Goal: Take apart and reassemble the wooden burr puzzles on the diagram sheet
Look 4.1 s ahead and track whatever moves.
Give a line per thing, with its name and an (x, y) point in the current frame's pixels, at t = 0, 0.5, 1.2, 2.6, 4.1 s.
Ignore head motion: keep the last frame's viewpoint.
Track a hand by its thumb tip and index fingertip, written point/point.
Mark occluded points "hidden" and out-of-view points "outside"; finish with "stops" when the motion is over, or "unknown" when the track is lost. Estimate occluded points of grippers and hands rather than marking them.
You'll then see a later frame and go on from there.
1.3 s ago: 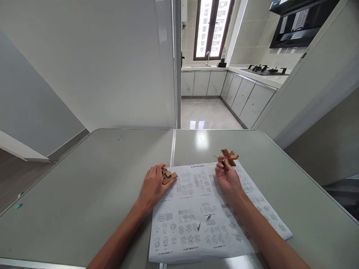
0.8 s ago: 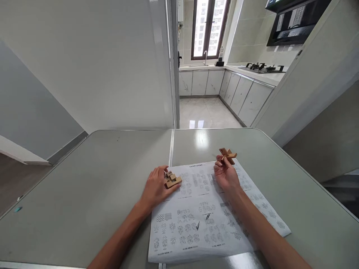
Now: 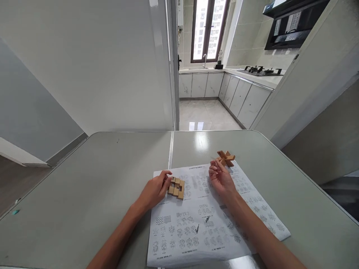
light wooden block burr puzzle: (176, 188) (178, 188) (179, 184) (182, 181) (183, 177)
left hand: (170, 178)/(173, 177) (179, 205)/(177, 176) (184, 196)/(181, 174) (184, 191)/(179, 174) (181, 178)/(182, 174)
right hand: (214, 159)/(217, 161) (183, 202)/(182, 176) (188, 179)/(190, 184) (185, 189)/(181, 183) (185, 185)/(190, 170)

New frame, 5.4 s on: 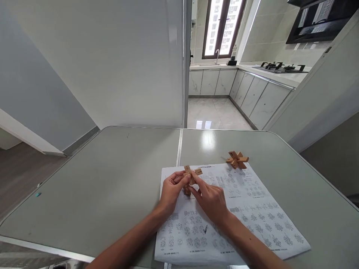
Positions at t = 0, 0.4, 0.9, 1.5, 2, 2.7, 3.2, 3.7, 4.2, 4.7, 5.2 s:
light wooden block burr puzzle: (191, 176) (188, 178) (189, 179) (188, 178) (190, 178) (189, 178) (184, 172) (181, 169) (186, 172) (186, 172) (190, 176)
left hand: (189, 175)/(189, 172) (188, 173)/(186, 169) (190, 174)/(188, 168) (188, 178)/(188, 169) (187, 180)/(189, 166) (186, 180)/(189, 168) (180, 172)/(182, 164) (177, 171)/(180, 163) (181, 174)/(183, 166) (180, 174)/(182, 165) (186, 179)/(188, 169)
right hand: (191, 186)/(187, 175) (196, 182)/(195, 173) (196, 179)/(194, 179) (193, 181)/(197, 183) (190, 183)/(197, 186) (191, 183)/(198, 187) (191, 184)/(193, 178) (192, 185)/(191, 182) (206, 169)/(201, 178) (199, 176)/(192, 174) (196, 180)/(198, 185)

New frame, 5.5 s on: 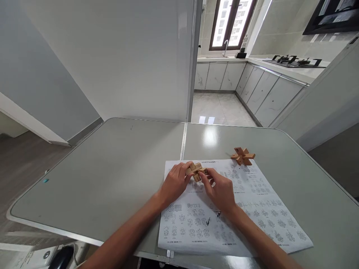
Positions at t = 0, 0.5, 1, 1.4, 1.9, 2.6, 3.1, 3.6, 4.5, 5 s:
light wooden block burr puzzle: (196, 171) (198, 173) (197, 174) (196, 174) (198, 176) (196, 178) (226, 158) stops
left hand: (193, 174)/(194, 163) (195, 177)/(196, 165) (202, 187)/(198, 165) (201, 186)/(197, 164) (203, 190)/(201, 166) (199, 190)/(202, 167) (195, 174)/(194, 164) (195, 175)/(197, 175) (195, 176)/(198, 177) (192, 174)/(194, 171)
right hand: (201, 174)/(202, 176) (202, 174)/(203, 175) (200, 175)/(200, 180) (204, 174)/(201, 179) (206, 170)/(201, 173) (202, 170)/(204, 181) (223, 156)/(224, 160) (199, 169)/(199, 174) (205, 165)/(206, 174) (205, 164)/(206, 173)

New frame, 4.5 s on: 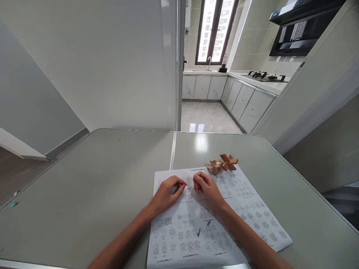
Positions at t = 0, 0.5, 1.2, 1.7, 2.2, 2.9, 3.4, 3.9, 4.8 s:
brown wooden cross puzzle: (228, 162) (228, 162) (228, 162) (228, 162) (227, 160) (229, 158) (231, 160) (226, 153) (182, 183)
left hand: (184, 186)/(187, 187) (181, 185)/(184, 181) (178, 182)/(179, 176) (179, 182)/(178, 177) (182, 184)/(181, 177) (180, 183)/(181, 178) (180, 183)/(181, 178) (179, 183)/(181, 178) (190, 200)/(184, 171)
right hand: (193, 175)/(195, 183) (193, 174)/(195, 182) (194, 173)/(195, 181) (201, 167)/(203, 177) (234, 155)/(232, 158) (236, 156)/(237, 157) (238, 156)/(241, 162) (230, 155)/(236, 161) (191, 178)/(190, 181)

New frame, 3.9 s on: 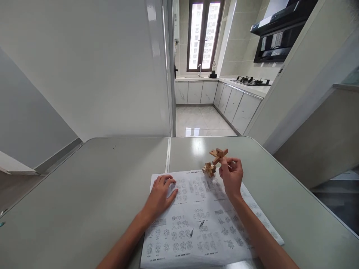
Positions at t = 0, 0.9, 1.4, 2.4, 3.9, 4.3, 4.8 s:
brown wooden cross puzzle: (219, 156) (178, 189) (178, 188) (178, 186) (183, 191) (173, 182) (176, 185)
left hand: (176, 189)/(177, 184) (186, 206)/(180, 176) (186, 205)/(179, 176) (183, 199)/(176, 174) (188, 209)/(182, 182) (180, 195)/(167, 171) (183, 199)/(172, 174)
right hand: (223, 158)/(228, 164) (186, 184)/(185, 186) (188, 183)/(187, 185) (186, 186)/(184, 184) (184, 190)/(181, 181) (182, 196)/(185, 174) (179, 205)/(177, 182)

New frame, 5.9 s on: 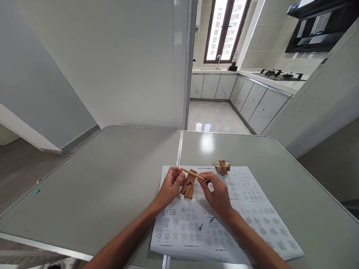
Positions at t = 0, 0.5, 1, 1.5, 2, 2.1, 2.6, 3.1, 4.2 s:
slotted brown wooden plank: (194, 175) (189, 176) (189, 175) (190, 174) (201, 169) (203, 170) (207, 184) (201, 187) (194, 187)
notched brown wooden plank: (186, 187) (185, 189) (186, 188) (185, 189) (182, 175) (179, 174) (181, 180) (182, 181) (181, 183)
left hand: (184, 174)/(184, 173) (192, 181)/(193, 183) (191, 179)/(190, 185) (192, 179)/(188, 186) (185, 174)/(181, 182) (183, 172)/(180, 180) (183, 179)/(181, 175) (182, 179)/(181, 177) (196, 199)/(187, 171)
right hand: (200, 180)/(199, 181) (197, 184)/(190, 173) (197, 182)/(192, 171) (198, 182)/(194, 174) (206, 174)/(203, 174) (207, 172)/(204, 175) (206, 170)/(209, 183) (199, 177)/(199, 178) (195, 181)/(192, 177)

